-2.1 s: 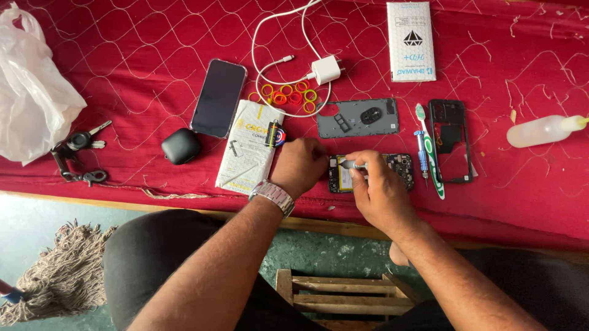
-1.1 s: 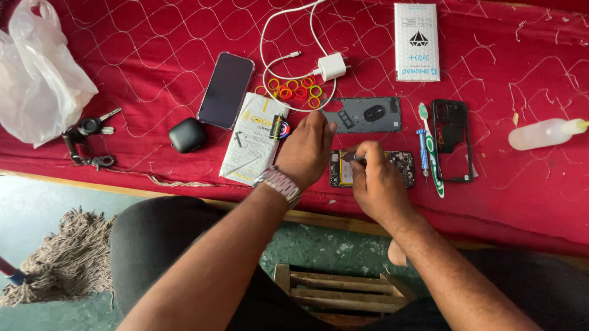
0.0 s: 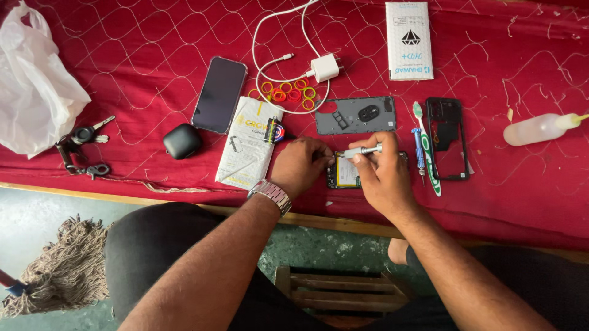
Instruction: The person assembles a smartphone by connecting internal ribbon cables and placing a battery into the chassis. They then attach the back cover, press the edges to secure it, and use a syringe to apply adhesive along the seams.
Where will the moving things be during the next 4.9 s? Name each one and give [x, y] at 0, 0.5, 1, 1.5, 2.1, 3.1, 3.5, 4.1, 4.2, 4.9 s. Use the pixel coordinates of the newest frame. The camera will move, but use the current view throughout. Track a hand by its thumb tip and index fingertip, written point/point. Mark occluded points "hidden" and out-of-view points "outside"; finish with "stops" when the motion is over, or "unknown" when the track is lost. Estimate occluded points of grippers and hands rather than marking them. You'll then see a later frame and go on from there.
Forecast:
silver precision screwdriver: [359, 152] [365, 151] [355, 158] [348, 162] [344, 161] [341, 165] [343, 162] [345, 162] [349, 158] [352, 160]
left hand: [331, 162]/[326, 159] [334, 163]/[331, 161] [333, 177]/[336, 164] [333, 174]/[336, 163] [324, 156]/[334, 128] [330, 135]/[325, 126] [320, 135]/[314, 149] [331, 164]/[329, 163] [333, 168]/[329, 166] [335, 168]/[332, 165]
right hand: [357, 156]/[369, 145] [360, 152]/[376, 145] [353, 163]/[362, 150] [352, 167]/[353, 155] [341, 167]/[346, 149] [338, 169]/[340, 152] [342, 164]/[342, 145] [345, 166]/[345, 149] [346, 164]/[351, 150] [345, 163]/[355, 154]

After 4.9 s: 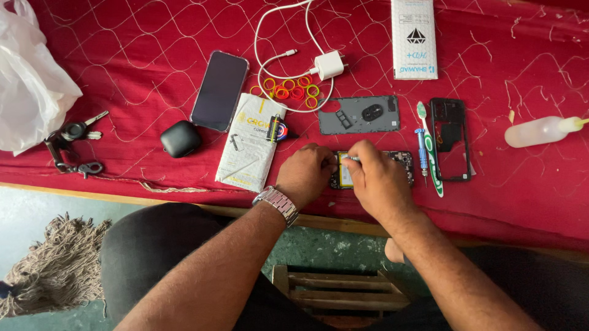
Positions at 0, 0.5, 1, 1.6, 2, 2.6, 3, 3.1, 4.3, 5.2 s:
silver precision screwdriver: [352, 158] [361, 155] [362, 155] [369, 151] [364, 154] [357, 163] [350, 168] [350, 167] [347, 167] hidden
left hand: [334, 166]/[331, 163] [334, 167]/[331, 162] [337, 168]/[333, 163] [337, 166]/[334, 163] [339, 167]/[334, 165] [335, 188]/[335, 170] [336, 189]/[335, 171] [335, 187]/[335, 169] [330, 191]/[328, 152] [335, 185]/[328, 152]
right hand: [345, 161]/[355, 152] [355, 153]/[368, 149] [361, 156]/[369, 149] [369, 147]/[379, 145] [365, 157]/[372, 147] [354, 167]/[358, 158] [352, 170]/[352, 161] [347, 173]/[350, 162] [348, 164]/[348, 149] [339, 176]/[335, 159]

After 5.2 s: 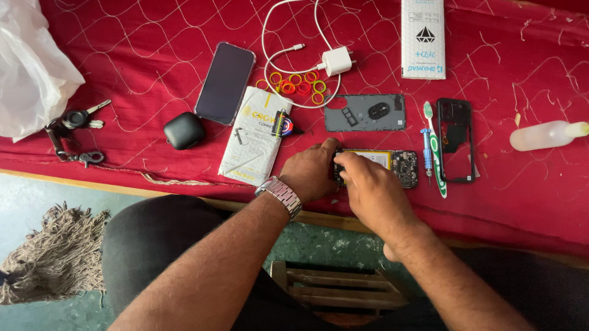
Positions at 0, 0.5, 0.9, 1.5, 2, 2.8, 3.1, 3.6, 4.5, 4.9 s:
silver precision screwdriver: hidden hidden hidden hidden [378, 150] hidden hidden [404, 138] [441, 132] [441, 140]
right hand: [345, 174]/[342, 156] [353, 174]/[350, 160] [347, 173]/[352, 165] [342, 173]/[349, 168] [371, 152]/[384, 146] [357, 171]/[345, 161] [349, 168]/[351, 157] [392, 137]/[404, 134] [418, 140]/[432, 141] [432, 145]/[472, 133]

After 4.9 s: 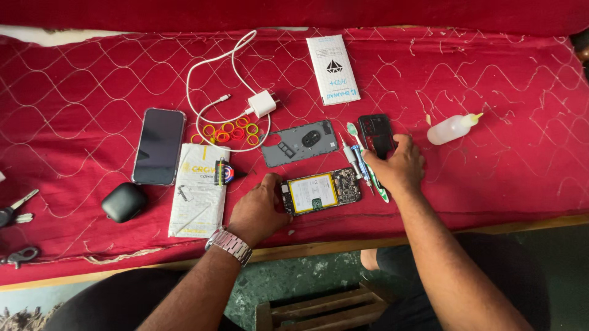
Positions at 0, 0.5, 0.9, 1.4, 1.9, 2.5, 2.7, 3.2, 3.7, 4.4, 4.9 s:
open phone chassis with battery: [320, 192] [320, 192] [302, 192] [299, 211] [318, 229] [308, 206] [287, 220] [298, 204] [290, 211] stops
black phone mid-frame: [382, 149] [397, 124] [385, 186] [428, 207] [374, 209] [359, 174] [369, 167] [372, 176] [354, 187] [345, 188] [345, 186]
left hand: [288, 220]/[278, 182] [296, 215]/[282, 168] [300, 225]/[292, 173] [312, 219]/[289, 186] [303, 219]/[312, 193] [311, 206]/[291, 162] [292, 212]/[279, 184] [306, 201]/[306, 177] [342, 190]/[350, 178] [341, 189]/[346, 189] [337, 190]/[340, 184]
right hand: [366, 156]/[397, 137] [400, 115]/[396, 117] [406, 163]/[355, 165] [441, 177]/[391, 172] [367, 213]/[371, 174] [379, 180]/[362, 161] [386, 172]/[369, 155] [378, 184]/[367, 157] [356, 201]/[354, 166] [347, 200]/[347, 171] [349, 197]/[349, 168]

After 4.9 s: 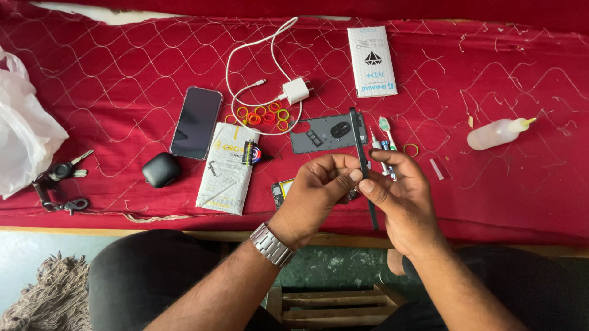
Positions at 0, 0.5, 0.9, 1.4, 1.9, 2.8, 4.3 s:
open phone chassis with battery: [308, 191] [319, 190] [321, 188] [335, 192] [351, 182] [348, 185] [368, 220]
black phone mid-frame: [364, 169] [376, 162] [390, 158] [365, 178] [353, 177] [348, 183] [368, 217]
left hand: [357, 176]/[360, 171] [316, 212]/[306, 171] [329, 188]/[325, 177] [317, 186]/[337, 154] [322, 182]/[342, 147] [322, 177]/[331, 150] [352, 203]/[367, 177]
right hand: [367, 185]/[372, 157] [395, 169]/[383, 151] [417, 163]/[397, 146] [357, 214]/[386, 173] [345, 211]/[367, 175] [363, 196]/[375, 172] [367, 199]/[376, 153]

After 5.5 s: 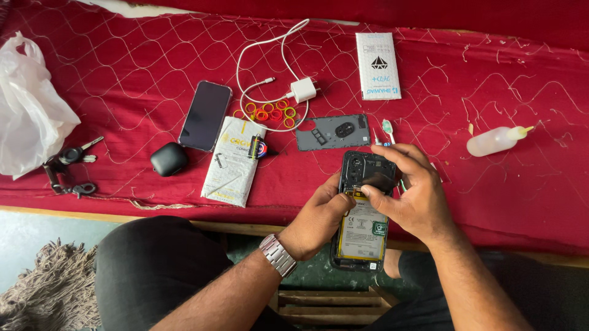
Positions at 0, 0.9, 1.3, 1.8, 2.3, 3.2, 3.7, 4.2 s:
open phone chassis with battery: [364, 212] [364, 212] [365, 213] [365, 213] [364, 213] [362, 212] [364, 212] [353, 192]
black phone mid-frame: [364, 211] [364, 210] [365, 211] [365, 211] [364, 211] [362, 211] [364, 210] [353, 191]
left hand: [352, 198]/[367, 175] [357, 202]/[368, 187] [360, 205]/[372, 188] [361, 205]/[373, 190] [360, 205]/[371, 189] [360, 203]/[370, 193] [358, 195]/[372, 190] [326, 175]/[352, 171]
right hand: [364, 192]/[374, 148] [359, 192]/[371, 149] [360, 192]/[368, 152] [363, 192]/[369, 153] [361, 192]/[370, 153] [358, 191]/[369, 159] [367, 193]/[371, 150] [366, 192]/[365, 172]

